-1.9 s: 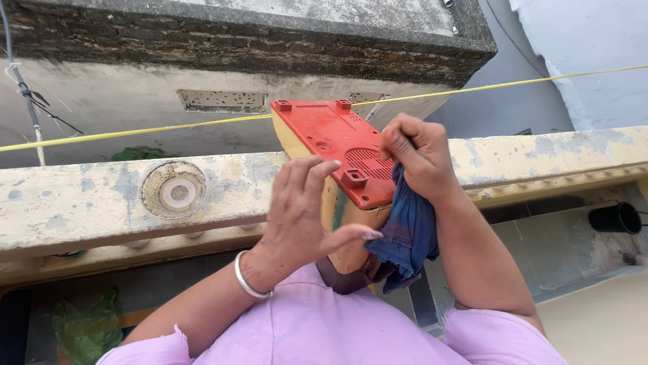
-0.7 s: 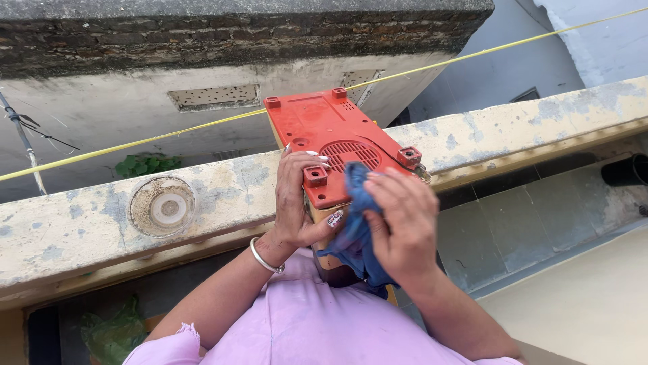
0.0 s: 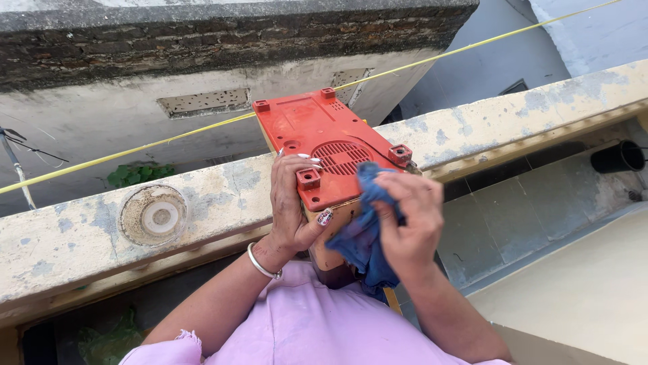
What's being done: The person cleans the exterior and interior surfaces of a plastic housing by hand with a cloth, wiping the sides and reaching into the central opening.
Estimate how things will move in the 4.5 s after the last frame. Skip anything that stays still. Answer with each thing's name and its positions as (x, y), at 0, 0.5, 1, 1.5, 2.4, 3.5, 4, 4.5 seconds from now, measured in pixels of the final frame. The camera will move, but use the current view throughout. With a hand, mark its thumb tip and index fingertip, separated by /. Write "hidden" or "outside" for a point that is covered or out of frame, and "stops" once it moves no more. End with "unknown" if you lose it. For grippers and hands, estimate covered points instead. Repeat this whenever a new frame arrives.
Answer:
blue cloth: (369, 228) (361, 220) (351, 221) (348, 223) (350, 222) (373, 232) (438, 224) (376, 197)
left hand: (332, 211)/(314, 166) (330, 212)/(314, 166) (262, 164)/(302, 139) (303, 64)/(264, 9) (312, 67)/(276, 44) (336, 211)/(323, 187) (338, 219)/(317, 173) (341, 221)/(299, 154)
right hand: (375, 196)/(380, 179) (357, 209)/(370, 184) (339, 218)/(351, 190) (335, 222)/(348, 192) (338, 219)/(350, 190) (373, 203)/(383, 182) (469, 200)/(493, 186) (333, 178)/(322, 152)

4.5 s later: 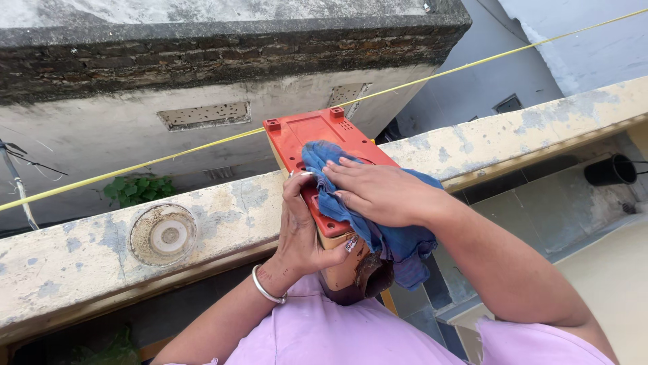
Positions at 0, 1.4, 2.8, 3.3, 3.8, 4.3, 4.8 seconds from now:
red and beige plastic appliance housing: (339, 191) (335, 201) (350, 192) (347, 198) (349, 208) (351, 215) (340, 209)
blue cloth: (383, 215) (370, 217) (384, 237) (397, 228) (425, 247) (415, 246) (407, 238)
left hand: (349, 240)/(307, 175) (359, 225)/(342, 166) (351, 241)/(325, 193) (344, 238)/(325, 195) (337, 229)/(319, 190) (326, 211)/(312, 177) (314, 211)/(301, 179)
right hand: (341, 197)/(329, 170) (345, 176)/(339, 164) (390, 268)/(382, 246) (395, 249)/(385, 228) (438, 213)/(436, 209) (414, 196)/(412, 180) (408, 196)/(404, 180)

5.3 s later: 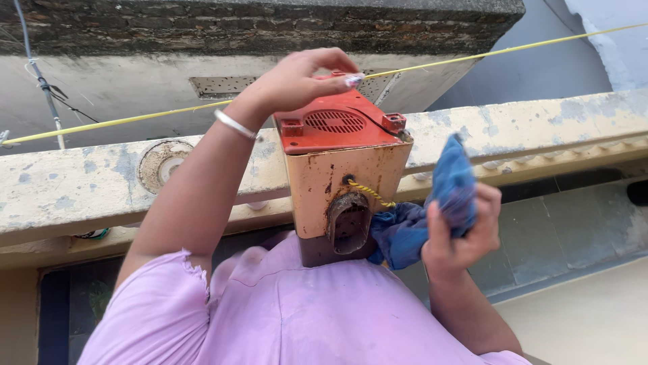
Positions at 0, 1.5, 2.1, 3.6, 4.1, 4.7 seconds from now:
blue cloth: (430, 213) (424, 227) (379, 203) (430, 213) (373, 204) (365, 196)
left hand: (346, 81)/(346, 71) (327, 161)/(334, 136) (317, 156)/(323, 134) stops
right hand: (441, 195)/(450, 190) (450, 211)/(447, 195) (363, 223)/(369, 200) (460, 207)/(458, 193) (360, 240)/(343, 216) (345, 217)/(335, 207)

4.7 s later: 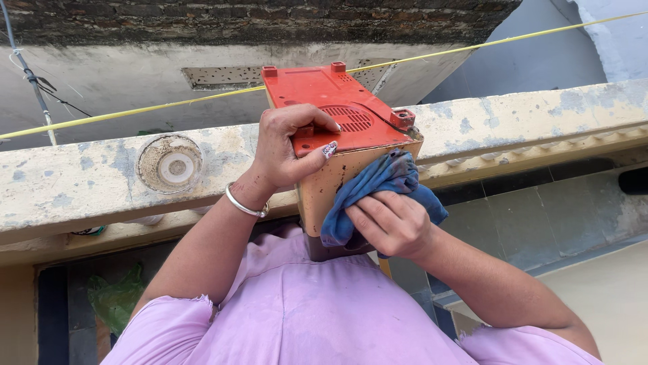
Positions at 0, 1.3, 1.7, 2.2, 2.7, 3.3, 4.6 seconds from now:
blue cloth: (377, 191) (375, 190) (454, 216) (451, 222) (460, 222) (365, 201) (395, 205)
left hand: (325, 149)/(330, 130) (323, 153)/(329, 129) (322, 152)/(329, 129) (322, 154)/(329, 131) (324, 153)/(331, 131) (327, 153)/(333, 131) (339, 209)/(337, 145)
right hand: (357, 212)/(347, 202) (370, 215)/(363, 207) (434, 196)/(437, 181) (407, 200)/(421, 171) (504, 200)/(474, 190) (349, 238)/(360, 197) (379, 174)/(388, 150)

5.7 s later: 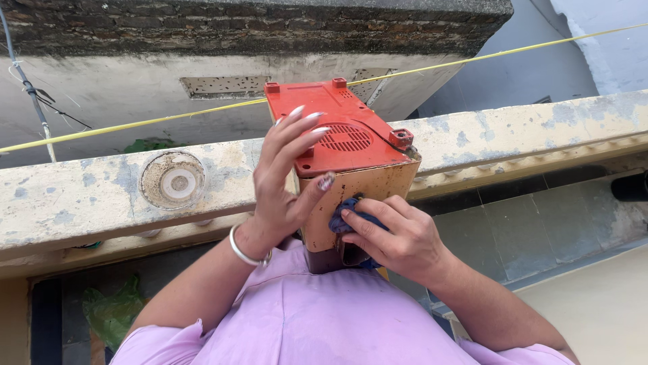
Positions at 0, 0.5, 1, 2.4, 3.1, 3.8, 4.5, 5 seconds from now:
blue cloth: (354, 221) (365, 228) (363, 237) (357, 258) (377, 240) (439, 241) (419, 253) (420, 239)
left hand: (328, 172)/(324, 144) (332, 174)/(339, 154) (331, 175)/(338, 156) (332, 175)/(337, 156) (332, 171)/(339, 154) (432, 289)/(427, 238) (410, 200)/(413, 197) (308, 123)/(312, 122)
right hand: (349, 235)/(347, 213) (343, 210)/(344, 200) (353, 189)/(359, 183) (348, 212)/(351, 204) (377, 187)/(386, 184) (477, 239)/(476, 208) (449, 239)/(459, 219) (455, 224)/(475, 205)

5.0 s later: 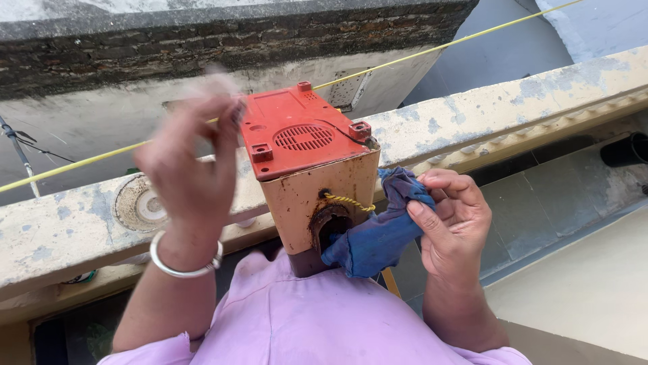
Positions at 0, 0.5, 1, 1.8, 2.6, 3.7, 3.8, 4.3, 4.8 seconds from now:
blue cloth: (383, 228) (433, 197) (409, 199) (414, 206) (335, 184) (336, 217) (328, 207) (323, 196) (325, 200)
left hand: (246, 126)/(252, 124) (384, 227)/(377, 210) (420, 184)/(425, 163) (258, 199)/(280, 146) (272, 162)/(288, 154) stops
right hand: (415, 209)/(430, 188) (446, 190)/(470, 174) (425, 241)/(416, 221) (428, 198)/(452, 164) (326, 203)/(308, 183) (315, 248)/(303, 235) (318, 232)/(306, 220) (295, 213)/(295, 202) (300, 210)/(297, 201)

